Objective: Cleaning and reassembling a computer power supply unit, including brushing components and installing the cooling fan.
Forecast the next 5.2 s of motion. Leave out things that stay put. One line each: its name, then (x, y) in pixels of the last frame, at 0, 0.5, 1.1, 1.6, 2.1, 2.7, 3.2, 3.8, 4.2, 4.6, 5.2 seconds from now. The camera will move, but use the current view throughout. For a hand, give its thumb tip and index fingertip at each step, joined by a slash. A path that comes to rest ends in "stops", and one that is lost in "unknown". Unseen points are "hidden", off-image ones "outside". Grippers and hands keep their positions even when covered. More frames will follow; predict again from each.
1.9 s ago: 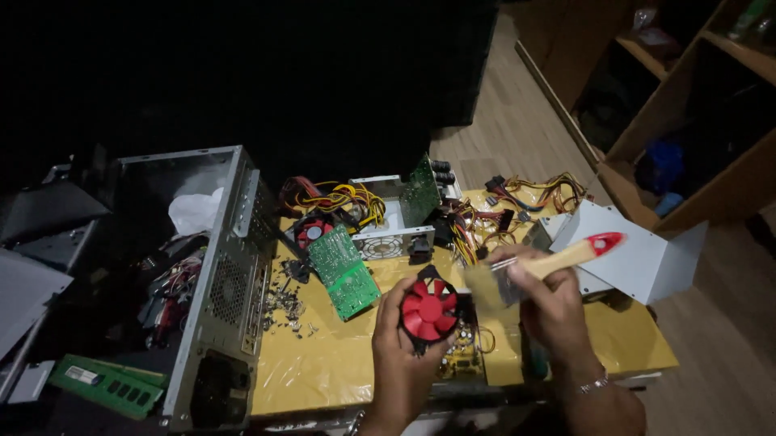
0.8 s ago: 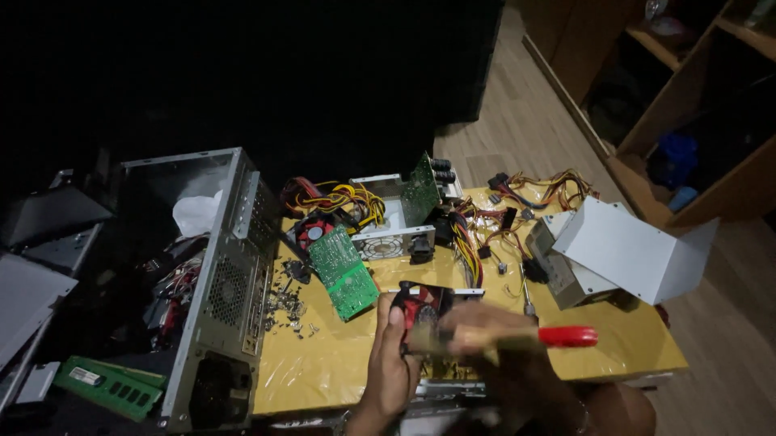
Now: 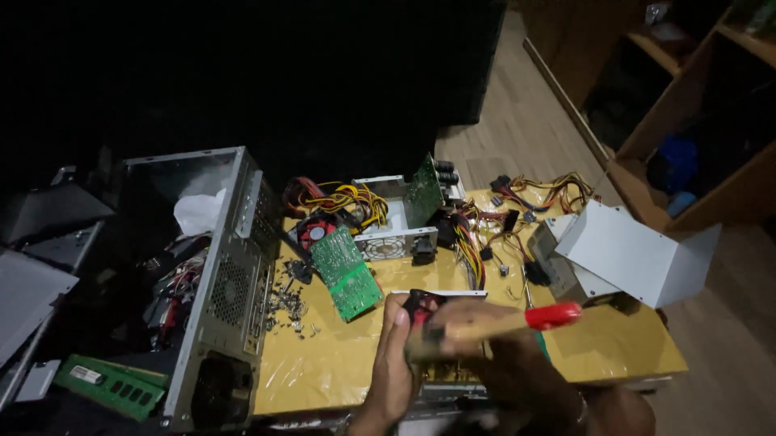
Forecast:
black cooling fan with red blades: (422, 315) (425, 325) (423, 322) (422, 315) (413, 326) (409, 321) (419, 319) (414, 323) (417, 323) (415, 332) (410, 330)
wooden paintbrush with red tip: (491, 328) (513, 317) (520, 302) (517, 352) (519, 343) (502, 374) (511, 355) (515, 335) (513, 346) (524, 345) (520, 336)
left hand: (401, 312)/(428, 308) (395, 313)/(422, 299) (412, 329)/(422, 293) (410, 329)/(427, 294) (399, 334)/(409, 292) (385, 332)/(402, 294) (417, 348)/(429, 318) (387, 323)/(398, 284) (395, 333)/(417, 314) (395, 331)/(410, 298) (383, 334)/(403, 307)
right hand: (443, 356)/(442, 342) (471, 318)/(458, 313) (468, 300)/(469, 279) (453, 352)/(452, 328) (462, 341)/(447, 328) (435, 389)/(431, 364) (454, 361)/(455, 368) (489, 326)/(455, 310) (443, 356)/(447, 346) (463, 337)/(451, 331) (466, 336)/(457, 319)

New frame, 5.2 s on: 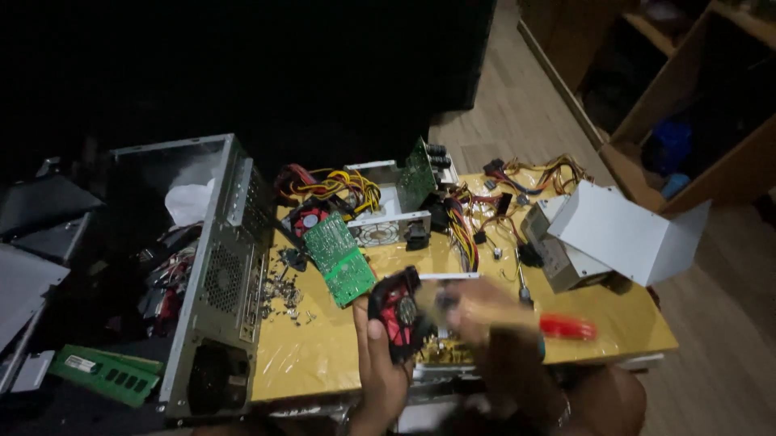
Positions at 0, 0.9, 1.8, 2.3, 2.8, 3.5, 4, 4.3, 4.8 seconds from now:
black cooling fan with red blades: (399, 314) (426, 307) (405, 297) (409, 303) (398, 296) (393, 305) (410, 296) (419, 287) (434, 302)
wooden paintbrush with red tip: (507, 315) (503, 276) (486, 322) (490, 302) (473, 316) (614, 316) (581, 307) (584, 298) (584, 298)
left hand: (373, 319)/(392, 291) (463, 339)/(392, 263) (399, 314)/(407, 284) (388, 312)/(405, 289) (378, 315)/(392, 285) (386, 303)/(389, 289) (399, 310)/(404, 289) (409, 311)/(417, 301) (445, 346)/(416, 289)
right hand: (454, 317)/(445, 301) (449, 306)/(467, 295) (436, 324)/(427, 310) (450, 307)/(433, 297) (418, 333)/(419, 322) (578, 324)/(585, 304) (595, 322)/(591, 288) (551, 356)/(537, 305) (461, 338)/(459, 299)

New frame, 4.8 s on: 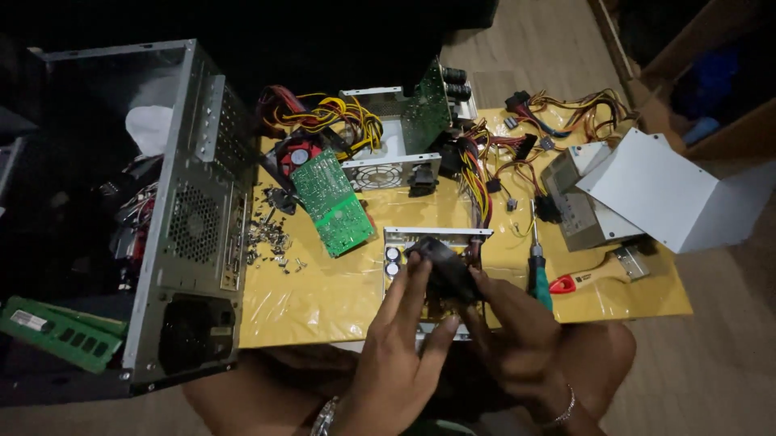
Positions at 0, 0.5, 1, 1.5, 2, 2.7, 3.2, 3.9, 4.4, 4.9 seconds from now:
black cooling fan with red blades: (444, 271) (441, 281) (434, 317) (428, 322) (426, 322) (437, 290) (443, 336) (472, 296) (464, 303) (461, 304)
open power supply housing with yellow circuit board: (434, 279) (434, 279) (434, 279) (434, 279) (434, 279) (446, 264) (439, 290) (461, 256) (468, 260) (464, 262)
green-handled screwdriver: (537, 258) (537, 258) (537, 258) (537, 258) (537, 258) (537, 258) (537, 258) (537, 258) (537, 258) (518, 272)
left hand: (454, 325)/(426, 258) (400, 300)/(394, 263) (408, 338)/(416, 312) (400, 333)/(408, 316) (413, 348)/(405, 320) (420, 279)/(420, 265) (459, 358)/(450, 334) (481, 320)/(482, 291) (467, 345)/(439, 295) (275, 301)/(264, 283)
right hand: (469, 311)/(474, 270) (478, 303)/(476, 273) (484, 355)/(455, 303) (468, 341)/(448, 314) (468, 361)/(445, 320) (487, 285)/(486, 236) (521, 364)/(484, 326) (536, 309)/(525, 286) (549, 299)/(558, 281) (537, 294)/(554, 280)

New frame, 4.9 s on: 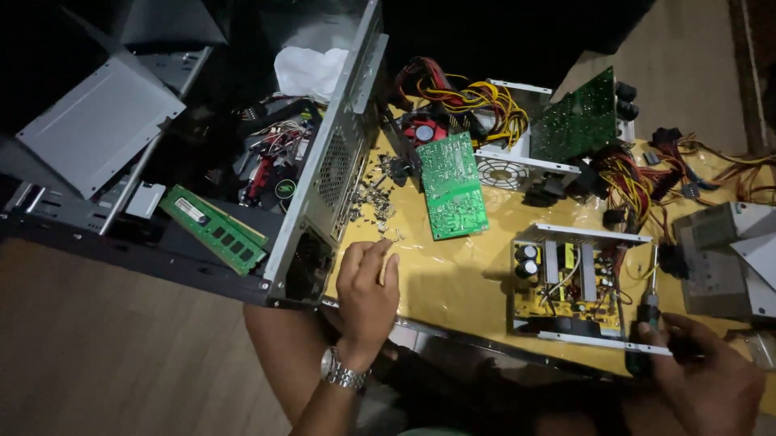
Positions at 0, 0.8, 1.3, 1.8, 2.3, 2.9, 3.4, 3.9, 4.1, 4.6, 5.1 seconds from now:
black cooling fan with red blades: (563, 327) (563, 327) (563, 327) (563, 327) (563, 327) (579, 309) (601, 312) (606, 311) (615, 319) hidden hidden
open power supply housing with yellow circuit board: (572, 286) (572, 286) (572, 286) (572, 286) (572, 286) (584, 267) (596, 262) (604, 264) stops
green-handled screwdriver: (649, 309) (660, 347) (673, 391) (661, 418) (639, 420) outside outside outside outside outside outside
small silver screw: hidden hidden (520, 302) (521, 344) (515, 345) (592, 335) (639, 321) (679, 308) (672, 317) (621, 334) (611, 338)
left hand: (396, 261)/(392, 242) (465, 278)/(467, 263) (511, 308)/(513, 293) (525, 347)/(530, 343) (524, 353)/(532, 347) (641, 371)/(652, 315) (681, 325)/(693, 312) (702, 314)/(700, 304) (694, 326)/(705, 312) (675, 347)/(697, 332) (671, 344)/(689, 329)

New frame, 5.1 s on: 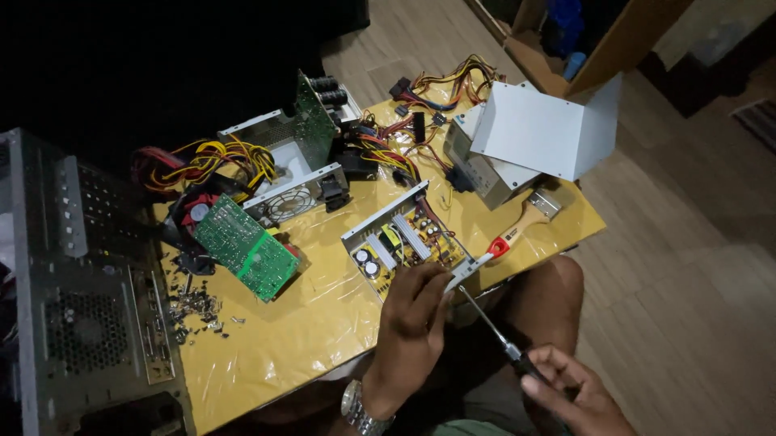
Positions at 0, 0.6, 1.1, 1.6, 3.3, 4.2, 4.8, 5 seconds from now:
open power supply housing with yellow circuit board: (409, 245) (404, 246) (406, 246) (405, 267) stops
green-handled screwdriver: (518, 357) (507, 356) (506, 358) (527, 327) (466, 361) (424, 314) stops
left hand: (452, 296)/(453, 276) (449, 297)/(451, 274) (449, 298)/(453, 274) (365, 375)/(341, 352) (238, 365)/(226, 363) (297, 295)/(312, 282) (303, 288)/(324, 277) (307, 290)/(327, 280)
right hand: (534, 377)/(522, 366) (523, 376)/(510, 379) (521, 377)/(506, 376) (491, 359)/(501, 343) (461, 333)/(471, 309) (453, 348)/(441, 308) (449, 327)/(431, 304) (450, 340)/(433, 306)

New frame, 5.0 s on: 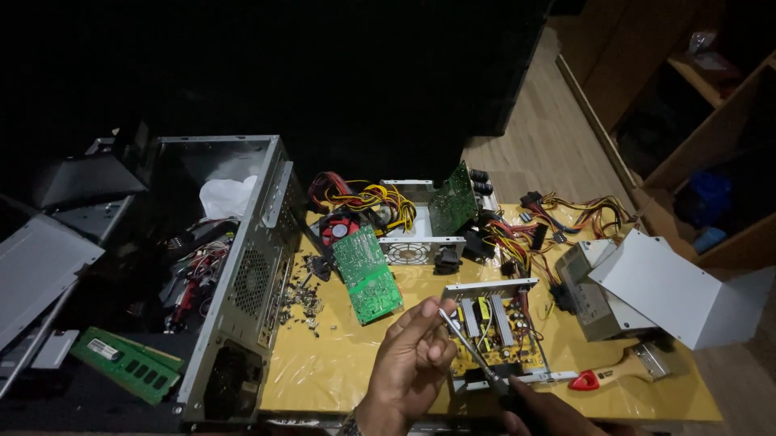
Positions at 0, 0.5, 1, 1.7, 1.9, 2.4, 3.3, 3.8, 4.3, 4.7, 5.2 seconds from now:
black cooling fan with red blades: (495, 372) (495, 372) (495, 372) (501, 338) (505, 340) (511, 343) (508, 337) (505, 331) stops
open power supply housing with yellow circuit board: (495, 333) (495, 333) (495, 333) (512, 331) (513, 332) (517, 334) (515, 329) stops
green-handled screwdriver: (497, 384) (512, 411) outside (660, 397) (632, 368) (586, 344) (504, 326) (503, 306) (496, 300) (504, 305) (500, 295)
small silver screw: (440, 311) (450, 339) (482, 334) (513, 341) (484, 322) (472, 313) hidden hidden hidden hidden hidden
left hand: (427, 306)/(442, 306) (441, 335)/(453, 328) (500, 414)/(487, 347) (467, 325)/(463, 309) (469, 324)/(472, 312) (468, 325)/(471, 310) (465, 326)/(466, 304) (464, 318)/(465, 301) stops
right hand: (511, 420)/(502, 381) outside/(524, 410) outside (716, 434)/outside (688, 400)/outside (612, 376)/(675, 337) (511, 356)/(521, 296) (506, 327)/(524, 267) (492, 326)/(510, 275) (486, 323)/(513, 270) (492, 320)/(506, 266)

